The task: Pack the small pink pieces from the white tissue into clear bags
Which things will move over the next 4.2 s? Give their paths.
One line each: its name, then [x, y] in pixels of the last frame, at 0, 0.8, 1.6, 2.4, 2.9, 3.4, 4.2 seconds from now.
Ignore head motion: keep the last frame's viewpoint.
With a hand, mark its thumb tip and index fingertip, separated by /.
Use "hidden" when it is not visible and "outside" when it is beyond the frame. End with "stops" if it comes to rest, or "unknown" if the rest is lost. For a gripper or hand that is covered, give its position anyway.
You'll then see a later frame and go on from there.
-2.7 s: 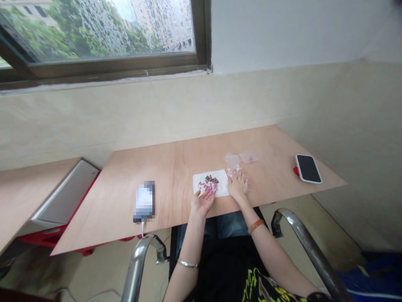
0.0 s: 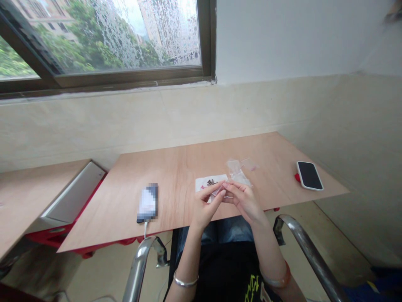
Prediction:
small clear plastic bag: [220, 192] [214, 189] [217, 190] [219, 191] [226, 187] [237, 182] [233, 182]
bunch of small pink pieces: hidden hidden hidden hidden hidden [239, 181] [219, 203]
left hand: [224, 192]/[224, 183] [213, 187]/[216, 186] [216, 186]/[219, 187] [216, 191]/[221, 186] [225, 194]/[229, 190] [213, 186]/[219, 185] [221, 196]/[224, 191]
right hand: [226, 185]/[221, 186] [215, 186]/[212, 191] [218, 184]/[213, 190] [220, 187]/[219, 197] [227, 178]/[220, 182] [229, 181]/[244, 172] [224, 182]/[242, 171]

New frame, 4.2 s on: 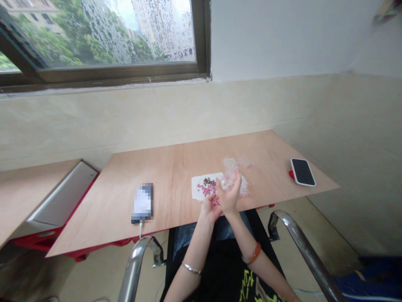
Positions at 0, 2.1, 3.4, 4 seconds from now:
small clear plastic bag: [245, 162] [244, 165] [220, 190] [220, 197]
bunch of small pink pieces: [215, 201] [209, 191] hidden hidden
left hand: [217, 195]/[220, 190] [210, 194]/[210, 192] [220, 195]/[219, 200] [224, 201]/[222, 199]
right hand: [219, 181]/[237, 169] [249, 163]/[247, 166] [228, 194]/[220, 192] [222, 194]/[215, 190]

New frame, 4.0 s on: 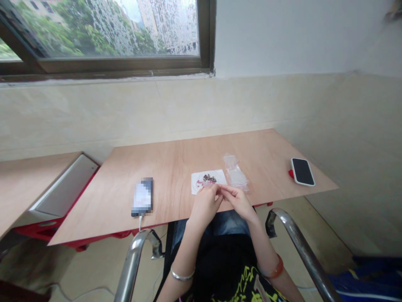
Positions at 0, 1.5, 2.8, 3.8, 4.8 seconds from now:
left hand: [223, 197]/[221, 195] [225, 189]/[230, 186] [215, 181]/[216, 185] [220, 191]/[228, 188] [214, 189]/[219, 183]
right hand: [221, 189]/[215, 186] [228, 188]/[226, 189] [220, 189]/[218, 197] [230, 179]/[224, 180] [211, 193]/[232, 175]

